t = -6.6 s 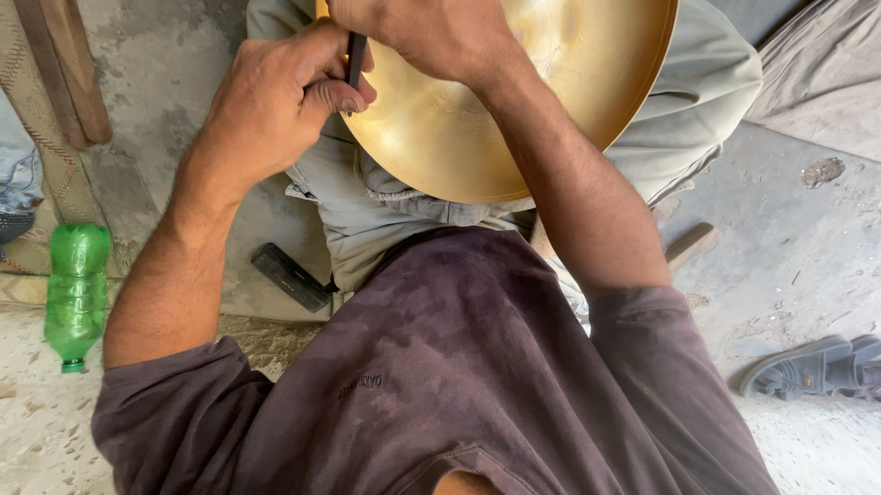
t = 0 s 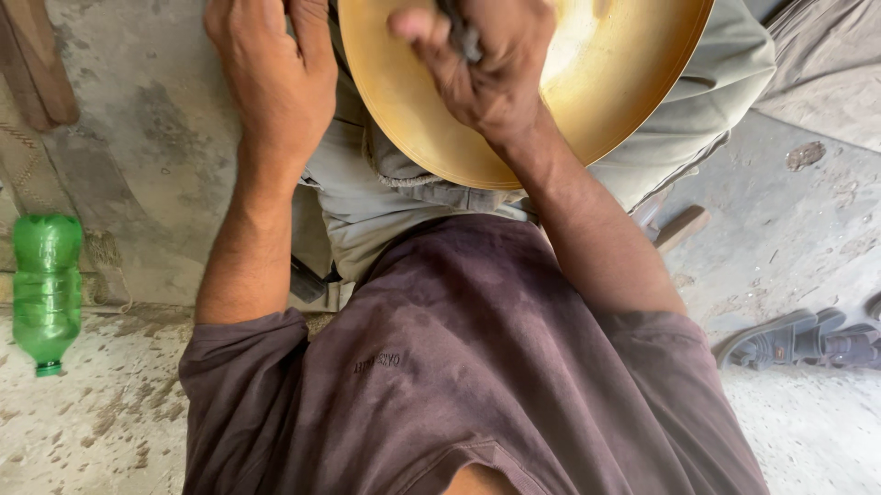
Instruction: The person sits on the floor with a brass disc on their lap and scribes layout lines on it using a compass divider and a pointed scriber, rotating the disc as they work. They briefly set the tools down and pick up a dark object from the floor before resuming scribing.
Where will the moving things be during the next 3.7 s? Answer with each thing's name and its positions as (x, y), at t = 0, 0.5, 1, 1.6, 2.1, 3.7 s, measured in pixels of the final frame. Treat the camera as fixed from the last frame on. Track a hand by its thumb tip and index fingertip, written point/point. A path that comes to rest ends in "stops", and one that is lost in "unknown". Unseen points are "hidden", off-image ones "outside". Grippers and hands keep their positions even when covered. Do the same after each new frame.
round brass disc: (526, 34) (520, 35) (527, 28) (532, 12) (531, 15) (527, 19)
dark metal compass divider: (463, 30) (498, 43) (459, 9) outside hidden hidden
left hand: outside/(299, 2) outside outside outside (382, 110)/(379, 76) (377, 116)/(363, 66)
right hand: (401, 47)/(466, 49) (508, 52)/(526, 55) outside (431, 4)/(459, 45) outside outside

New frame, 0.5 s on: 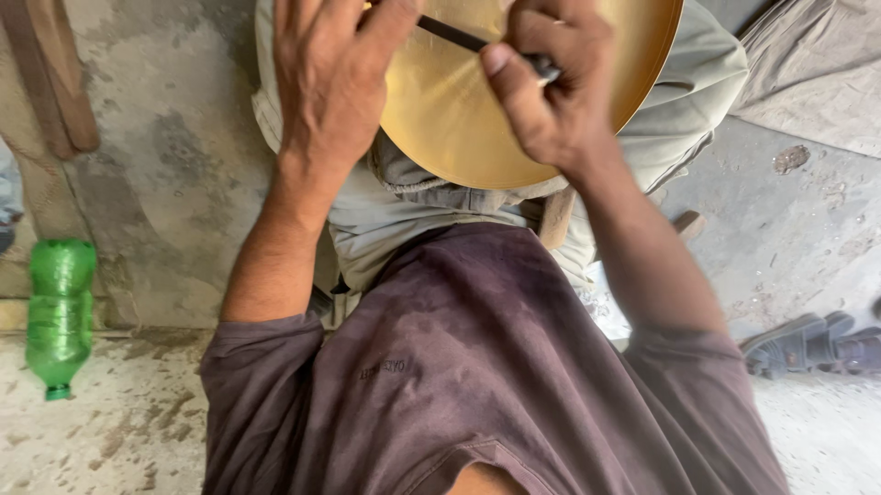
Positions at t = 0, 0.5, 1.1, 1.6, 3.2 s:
round brass disc: (512, 44) (518, 36) stops
dark metal compass divider: (493, 49) (457, 22) outside hidden hidden
left hand: (383, 6)/outside outside outside (388, 121)/(384, 91) (383, 125)/(369, 80)
right hand: (502, 56)/(519, 61) outside (431, 21)/(458, 56) outside outside

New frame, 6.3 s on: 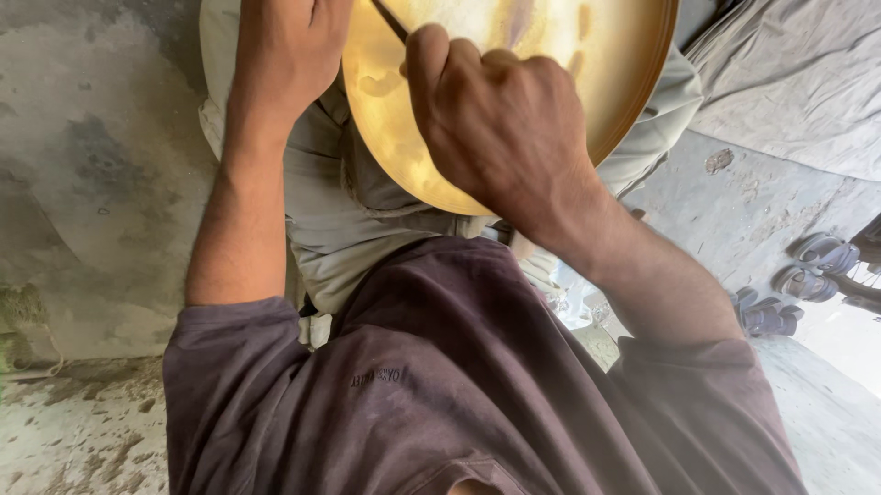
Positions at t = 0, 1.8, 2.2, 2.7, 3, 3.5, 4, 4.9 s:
round brass disc: (507, 58) (512, 82) (509, 70) (510, 62) (503, 52) (503, 49) (495, 62) (493, 68)
dark metal compass divider: (402, 30) (382, 74) (381, 65) (389, 40) (395, 24) (396, 21) (386, 54) (390, 53)
left hand: outside/(311, 7) (381, 103)/(384, 87) (343, 94)/(367, 89) (339, 98)/(361, 75) (330, 103)/(356, 77) (368, 105)/(380, 95) (342, 133)/(363, 116) (345, 127)/(370, 110)
right hand: (432, 50)/(463, 90) (393, 38)/(389, 53) (396, 17)/(404, 65) (394, 11)/(417, 52) (387, 27)/(425, 42) (373, 13)/(430, 36) (341, 47)/(405, 50) (340, 54)/(407, 50)

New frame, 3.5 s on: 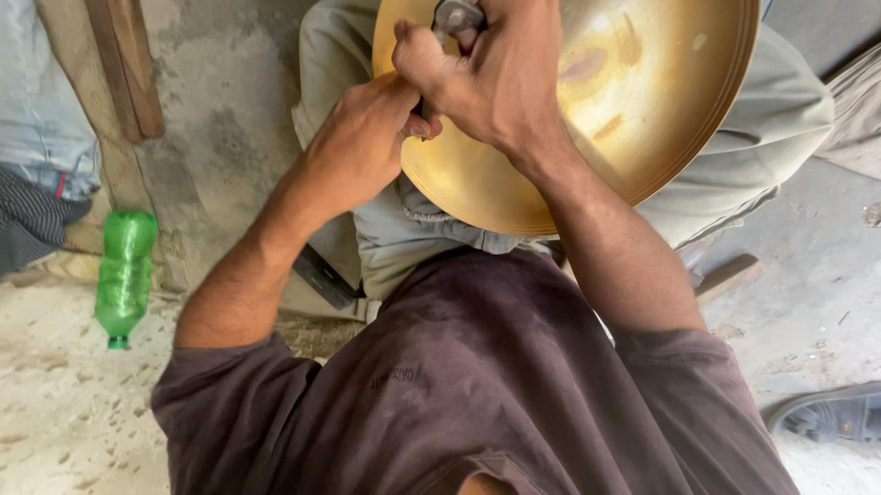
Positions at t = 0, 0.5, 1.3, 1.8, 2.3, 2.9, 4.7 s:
round brass disc: (562, 62) (552, 76) (548, 81) (551, 78) (548, 78) (553, 57) (557, 63)
dark metal compass divider: (446, 34) (434, 65) (438, 64) (498, 45) (592, 65) outside hidden
left hand: (420, 112)/(432, 103) (393, 136)/(414, 121) (396, 131)/(419, 117) (337, 7)/outside (373, 94)/(361, 56) (422, 135)/(398, 92) (427, 150)/(412, 105)
right hand: (417, 28)/(472, 49) (383, 59)/(446, 62) (384, 65)/(451, 62) (529, 20)/(535, 57) (581, 83)/(625, 88) outside/(509, 9) outside

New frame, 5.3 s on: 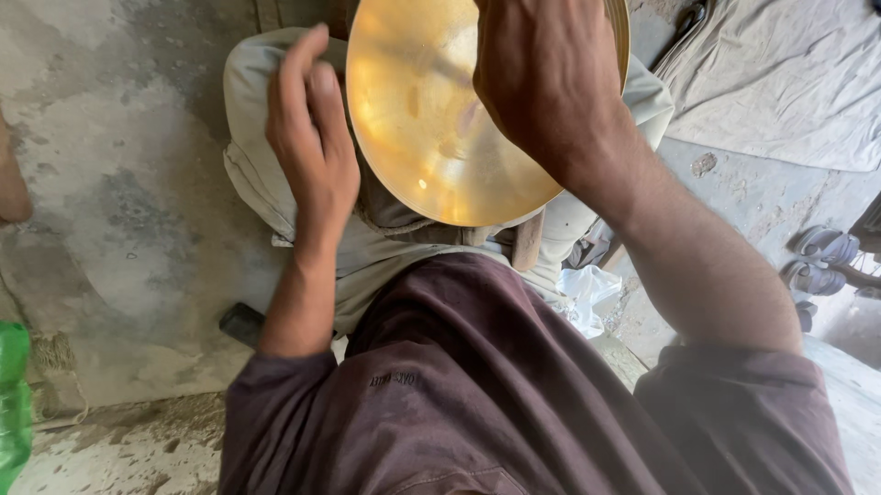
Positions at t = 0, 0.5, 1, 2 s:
left hand: (324, 79)/(320, 40) (347, 82)/(342, 38) (372, 173)/(351, 131) (382, 182)/(358, 139)
right hand: outside/(502, 6) (421, 71)/(446, 90) (502, 4)/outside (436, 25)/(468, 52)

